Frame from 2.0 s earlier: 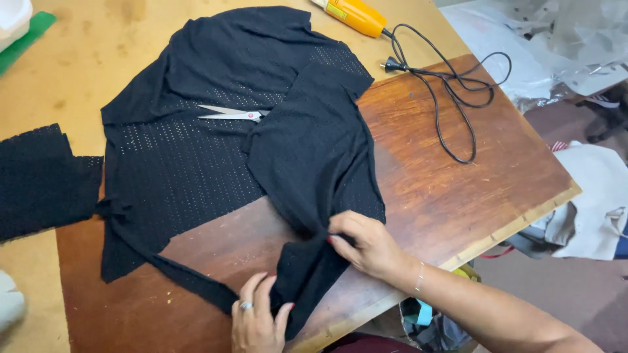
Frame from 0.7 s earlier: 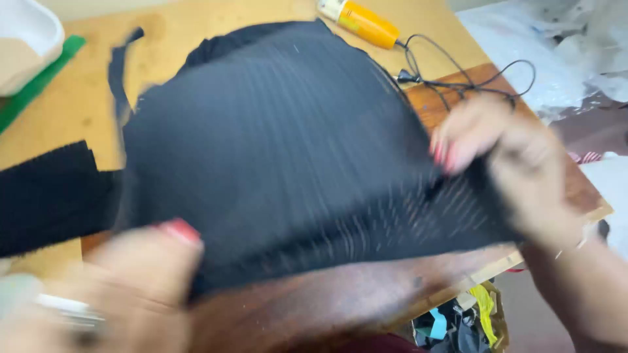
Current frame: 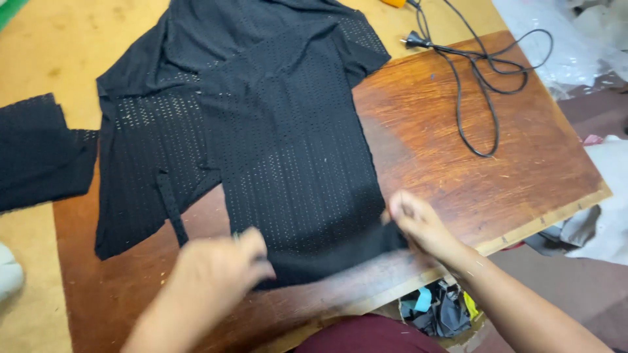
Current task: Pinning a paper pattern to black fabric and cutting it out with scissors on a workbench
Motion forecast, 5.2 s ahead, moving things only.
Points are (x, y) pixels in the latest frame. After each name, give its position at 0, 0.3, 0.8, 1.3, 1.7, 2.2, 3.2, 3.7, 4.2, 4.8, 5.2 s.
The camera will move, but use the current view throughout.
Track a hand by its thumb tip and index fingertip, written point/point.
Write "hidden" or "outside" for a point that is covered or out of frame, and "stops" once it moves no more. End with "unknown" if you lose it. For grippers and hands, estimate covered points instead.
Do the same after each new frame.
large black perforated fabric: (255, 132) (252, 129) (244, 136) (247, 139) (244, 136) (247, 135) (278, 96) stops
left hand: (267, 271)/(252, 260) (248, 217)/(254, 197) (242, 203)/(249, 189) (243, 190)/(246, 176) (238, 178)/(240, 162) (311, 235)/(282, 179) outside outside outside outside outside
right hand: (400, 227)/(396, 219) (368, 206)/(373, 183) (371, 182)/(372, 180) (372, 164)/(378, 166) (366, 155)/(374, 155) (320, 212)/(330, 160) unknown

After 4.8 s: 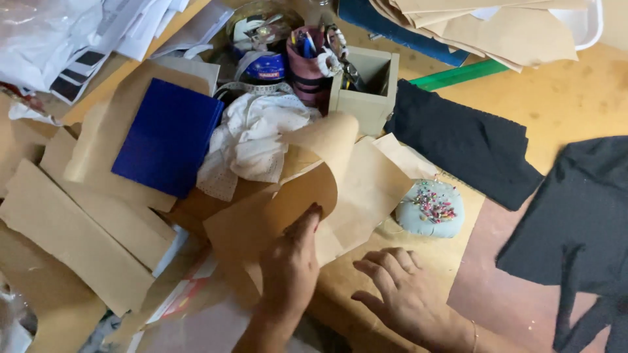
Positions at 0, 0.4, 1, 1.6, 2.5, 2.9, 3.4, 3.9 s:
small curved cream paper pattern: hidden hidden hidden (372, 167) (373, 160) (349, 148) (436, 247) outside
large brown paper pattern with pin: (299, 181) (322, 229) (340, 245) (598, 204) (601, 168) (622, 135) (394, 189) hidden
left hand: (312, 224)/(318, 209) (341, 270)/(346, 249) (244, 257)/(247, 246) (343, 193)/(328, 185) (377, 191)/(382, 178) (337, 173)/(344, 163) unknown
right hand: (350, 295)/(356, 260) (353, 291)/(353, 279) (385, 228)/(385, 228) (604, 163)/outside (558, 175)/(580, 161) (501, 183)/(516, 166) (358, 241)/(358, 213) outside

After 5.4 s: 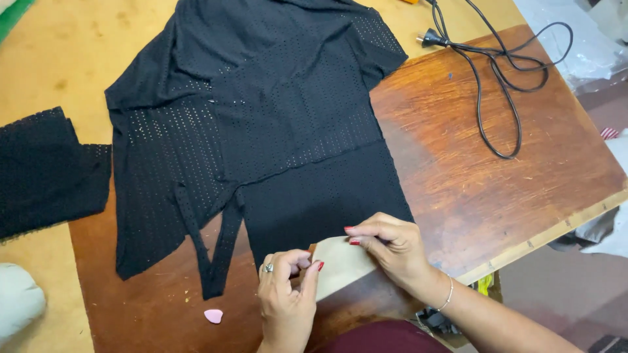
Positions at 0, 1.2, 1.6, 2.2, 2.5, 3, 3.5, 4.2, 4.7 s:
large black perforated fabric: (260, 132) (254, 119) (247, 125) (270, 144) (265, 149) (256, 150) (262, 156) (259, 145) (253, 143)
small curved cream paper pattern: (339, 265) (358, 258) stops
left hand: (315, 264)/(307, 261) (242, 157)/(247, 150) (250, 190)/(236, 169) (319, 313)/(313, 319) (310, 238)/(310, 221) (288, 224)/(280, 220) (283, 235)/(281, 227) (267, 206)/(270, 197) (328, 238)/(300, 189)
right hand: (355, 237)/(348, 233) (357, 138)/(354, 129) (388, 141)/(388, 125) (434, 243)/(442, 234) (388, 190)/(389, 165) (380, 195)/(380, 186) (395, 203)/(403, 201) (405, 164)/(406, 160) (364, 205)/(362, 169)

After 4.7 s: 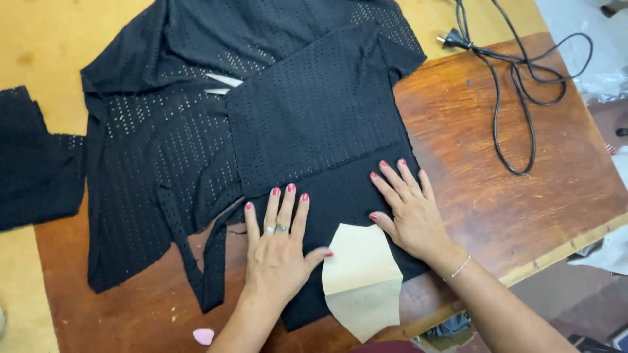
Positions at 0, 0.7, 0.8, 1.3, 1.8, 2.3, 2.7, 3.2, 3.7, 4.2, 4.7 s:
small curved cream paper pattern: (362, 281) (362, 281) (362, 281) (362, 281) (362, 281) (362, 281) (362, 281) (370, 278) (440, 229) (326, 248) (322, 250)
left hand: (331, 250)/(305, 195) (268, 200)/(260, 188) (268, 198)/(262, 193) (266, 192)/(269, 196) (319, 224)/(305, 203) (335, 261)/(313, 205) (347, 281)/(324, 221) (339, 286)/(320, 230) (340, 282)/(322, 230) (274, 285)/(274, 258) (303, 294)/(306, 270)
right hand: (371, 215)/(372, 176) (361, 165)/(359, 151) (358, 160)/(359, 154) (385, 160)/(385, 158) (354, 195)/(345, 177) (404, 187)/(407, 159) (417, 183)/(410, 178) (386, 259)/(385, 243) (461, 203)/(455, 194) (345, 228)/(339, 216) (337, 240)/(340, 212)

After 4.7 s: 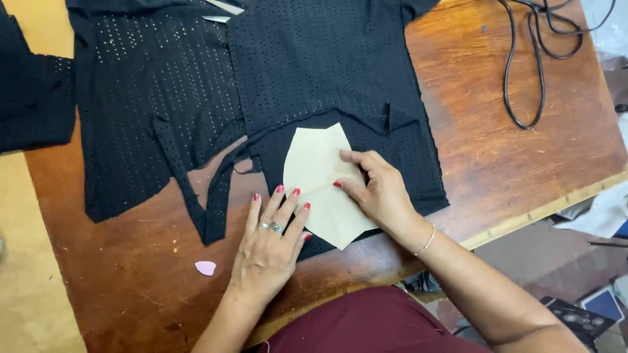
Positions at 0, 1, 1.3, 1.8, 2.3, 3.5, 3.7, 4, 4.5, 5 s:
pink tailor's chalk: (205, 268) (205, 268) (205, 268) (205, 268) (205, 268) (375, 203) (367, 208) (360, 185) (347, 145) (334, 101)
left hand: (303, 231)/(307, 208) (309, 230)/(309, 206) (305, 231)/(309, 209) (308, 223)/(303, 204) (332, 207)/(320, 198) (359, 209)/(347, 161) (359, 215)/(344, 158) (361, 217)/(341, 154) stops
right hand: (339, 182)/(343, 154) (327, 184)/(343, 145) (325, 182)/(330, 157) (311, 201)/(299, 158) (232, 228)/(224, 214) (379, 210)/(375, 191) (369, 212)/(370, 203) (366, 209)/(370, 204) (352, 156)/(357, 150) (332, 102)/(339, 94)

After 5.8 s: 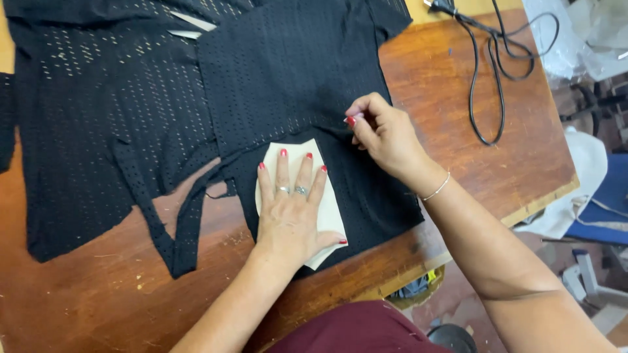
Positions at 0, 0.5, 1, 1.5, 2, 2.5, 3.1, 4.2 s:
pink tailor's chalk: (353, 119) (395, 151) (383, 172) (377, 174) (345, 168) (330, 155) (312, 138) (355, 170)
right hand: (355, 120)/(350, 115) (392, 152)/(391, 142) (388, 171)/(381, 162) (380, 173)/(375, 165) (349, 167)/(344, 159) (303, 147)/(297, 146) (318, 137)/(311, 137) (359, 169)/(354, 164)

